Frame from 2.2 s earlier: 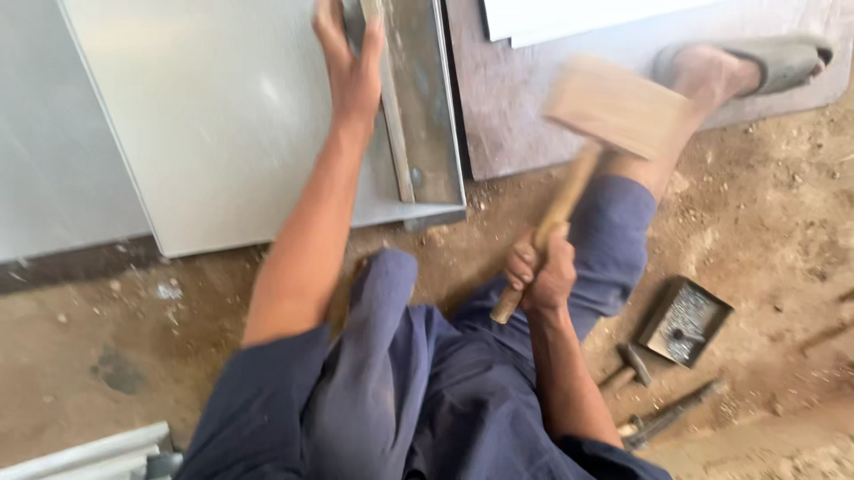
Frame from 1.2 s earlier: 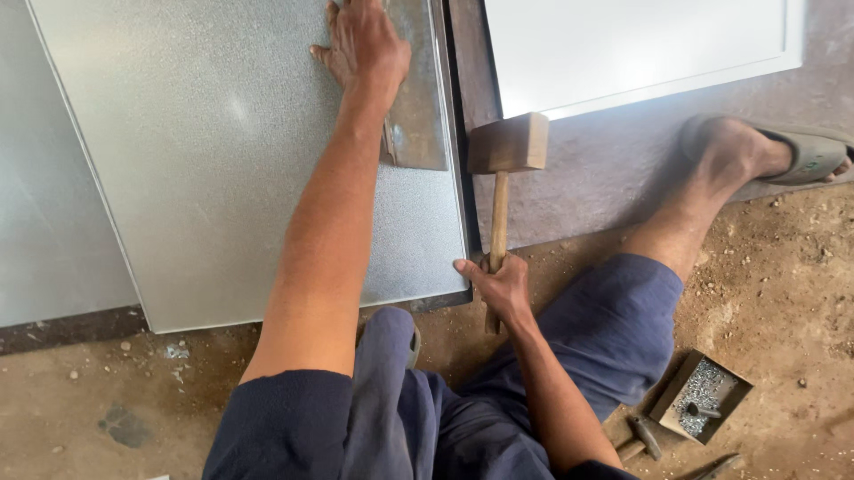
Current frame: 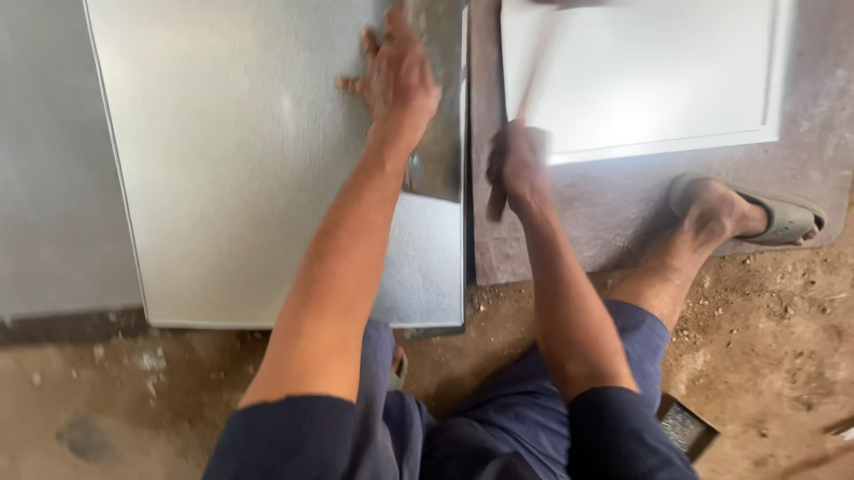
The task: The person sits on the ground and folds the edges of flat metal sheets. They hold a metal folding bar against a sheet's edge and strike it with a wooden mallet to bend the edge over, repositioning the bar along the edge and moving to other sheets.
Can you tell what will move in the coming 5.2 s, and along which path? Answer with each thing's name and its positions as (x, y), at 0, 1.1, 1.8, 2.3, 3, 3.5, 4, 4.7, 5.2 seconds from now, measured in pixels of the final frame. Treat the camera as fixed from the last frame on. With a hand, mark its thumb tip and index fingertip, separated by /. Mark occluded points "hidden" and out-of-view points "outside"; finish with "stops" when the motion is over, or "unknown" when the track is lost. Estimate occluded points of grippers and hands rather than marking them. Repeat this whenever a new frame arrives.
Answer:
wooden mallet: (547, 40) (535, 17) (538, 41) (503, 97) (665, 204) (545, 257) (534, 267) (521, 285) (521, 285)
metal folding bar: (440, 93) (442, 91) (443, 94) (438, 96) (431, 99) (366, 102) (111, 382) (111, 450) (111, 450)
galvanized metal sheet: (274, 133) (274, 133) (274, 133) (274, 133) (274, 133) (274, 133) (274, 133) (358, 99) (412, 119)
right hand: (523, 117)/(503, 147) (521, 83)/(508, 117) (527, 147)/(511, 179) (521, 178)/(513, 221) (564, 246)/(536, 260) (521, 302)/(517, 325) (491, 295)/(494, 283) (588, 222)/(597, 226) (502, 263)/(501, 288)

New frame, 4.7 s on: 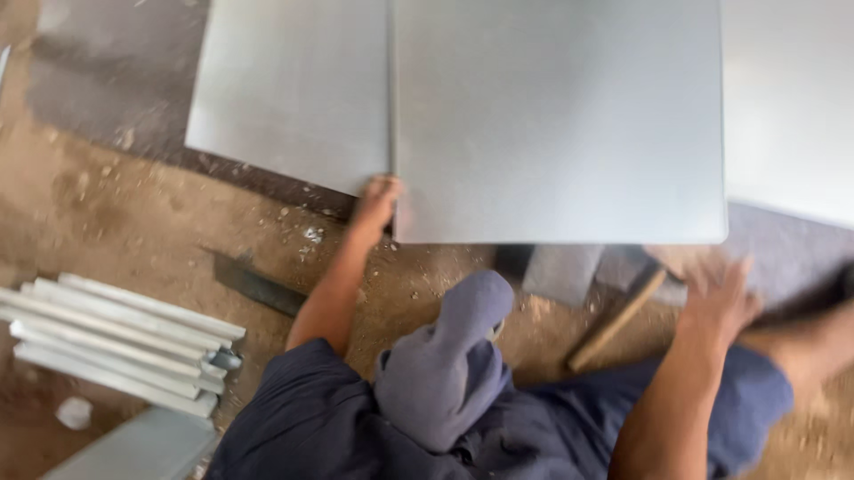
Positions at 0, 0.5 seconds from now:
galvanized metal sheet: (558, 87) (595, 117)
left hand: (394, 178)/(390, 177) (484, 226)/(481, 224)
right hand: (743, 262)/(749, 277) (630, 277)/(620, 301)

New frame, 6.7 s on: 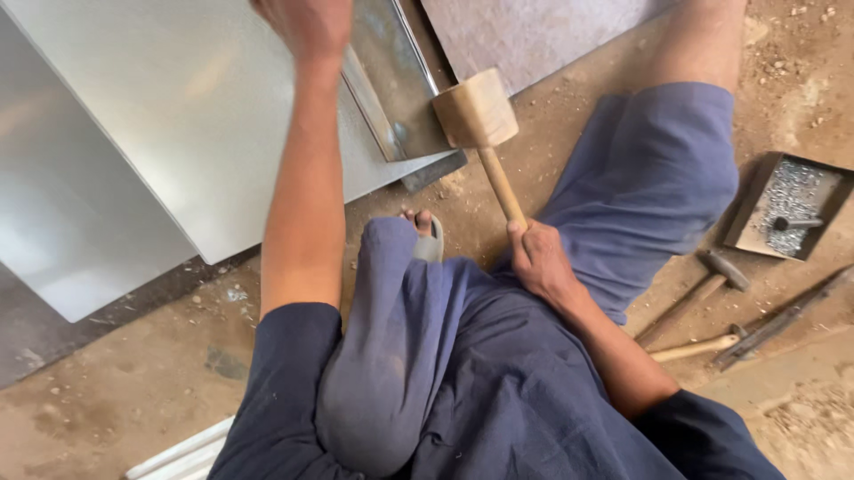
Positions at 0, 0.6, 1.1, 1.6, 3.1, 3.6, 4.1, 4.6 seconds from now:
wooden mallet: (486, 144) (501, 23) outside outside (469, 24) (476, 100) (569, 46) (482, 20)
metal folding bar: hidden hidden (391, 54) (391, 48) hidden hidden (379, 46) (349, 43)
galvanized metal sheet: (227, 80) (227, 80) (227, 80) (227, 80) (227, 80) (227, 80) (227, 80) (197, 57)
right hand: (514, 219)/(520, 242) (518, 134)/(506, 170) (474, 55)/(476, 99) outside/(459, 47) (501, 135)/(509, 168) (523, 183)/(529, 207) (559, 159)/(534, 182) (469, 145)/(496, 163)

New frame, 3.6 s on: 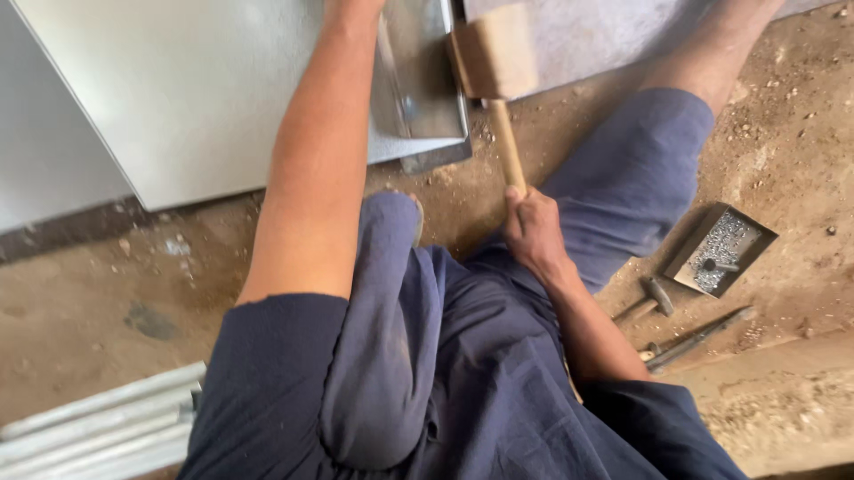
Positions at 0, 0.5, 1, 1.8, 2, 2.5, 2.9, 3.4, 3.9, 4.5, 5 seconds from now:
wooden mallet: (495, 93) (621, 82) outside outside outside hidden hidden hidden hidden hidden hidden
metal folding bar: hidden (404, 5) outside outside outside outside outside outside outside outside outside
galvanized metal sheet: (233, 53) (233, 53) outside outside outside stops
right hand: (523, 190)/(520, 213) (561, 174)/(531, 191) (475, 138)/(497, 162) (457, 126)/(481, 148) (516, 45)/(499, 86) outside outside outside outside outside outside

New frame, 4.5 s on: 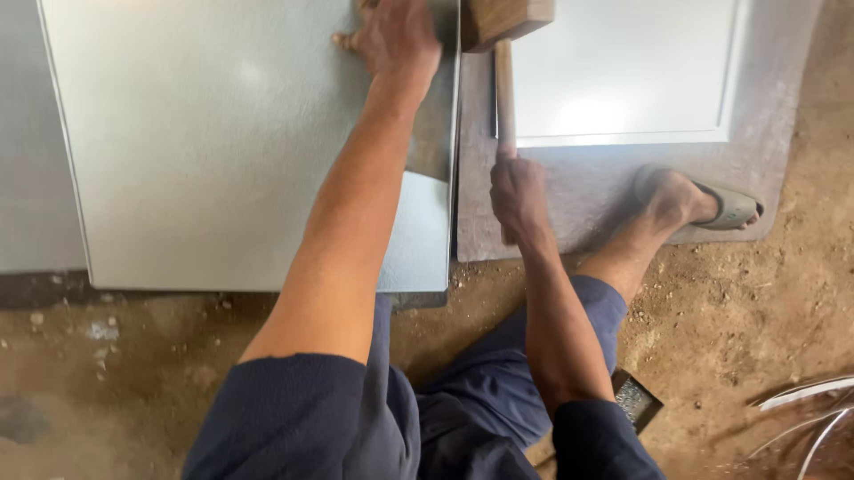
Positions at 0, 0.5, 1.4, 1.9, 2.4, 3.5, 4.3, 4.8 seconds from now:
wooden mallet: (504, 53) (640, 125) (523, 255) (554, 304) stops
metal folding bar: (435, 83) (423, 73) (273, 183) (207, 428) (232, 395) stops
galvanized metal sheet: (251, 107) (251, 107) (251, 107) (316, 161) (325, 126) outside (117, 137) (117, 137)
galvanized metal sheet: (624, 61) (624, 61) (624, 61) (624, 61) (624, 61) (624, 61) (590, 130) (673, 164)
left hand: (421, 25)/outside (402, 10)/outside (246, 204)/(225, 153) (178, 437)/(159, 417) (243, 238)/(219, 215) (171, 245)/(162, 249) (174, 303)/(177, 305) (222, 261)/(227, 256)
right hand: (508, 157)/(497, 197) (586, 195)/(557, 215) (496, 280)/(513, 270) (439, 245)/(443, 234) (531, 252)/(525, 224) (483, 310)/(475, 305) (519, 131)/(514, 132) (575, 50)/(556, 49)

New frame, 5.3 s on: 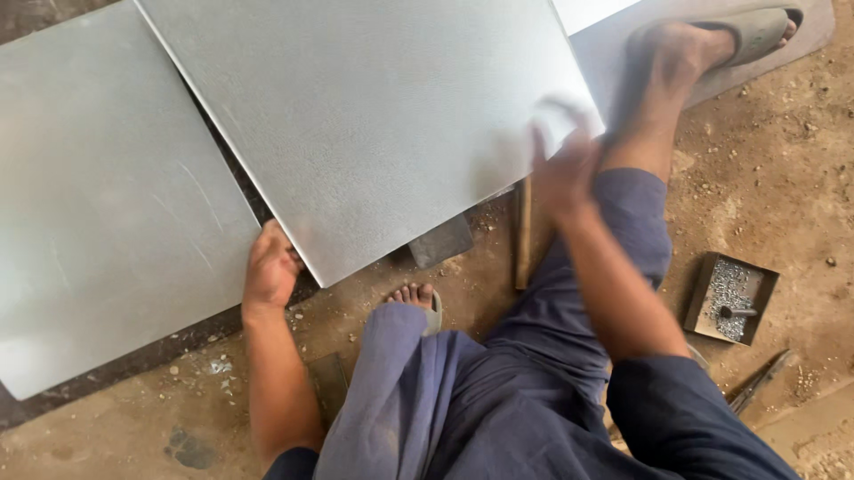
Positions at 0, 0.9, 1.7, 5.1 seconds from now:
wooden mallet: (524, 207) (524, 207) (524, 207) (493, 224)
metal folding bar: (330, 387) (330, 387) hidden (398, 155)
galvanized metal sheet: (374, 100) (267, 123) (287, 132) (251, 153)
left hand: (275, 231)/(294, 213) (160, 277)/(135, 270) (259, 381)/(243, 373) (372, 98)/(354, 74)
right hand: (539, 131)/(550, 109) (430, 151)/(427, 140) (446, 165)/(447, 146) (508, 287)/(517, 304)

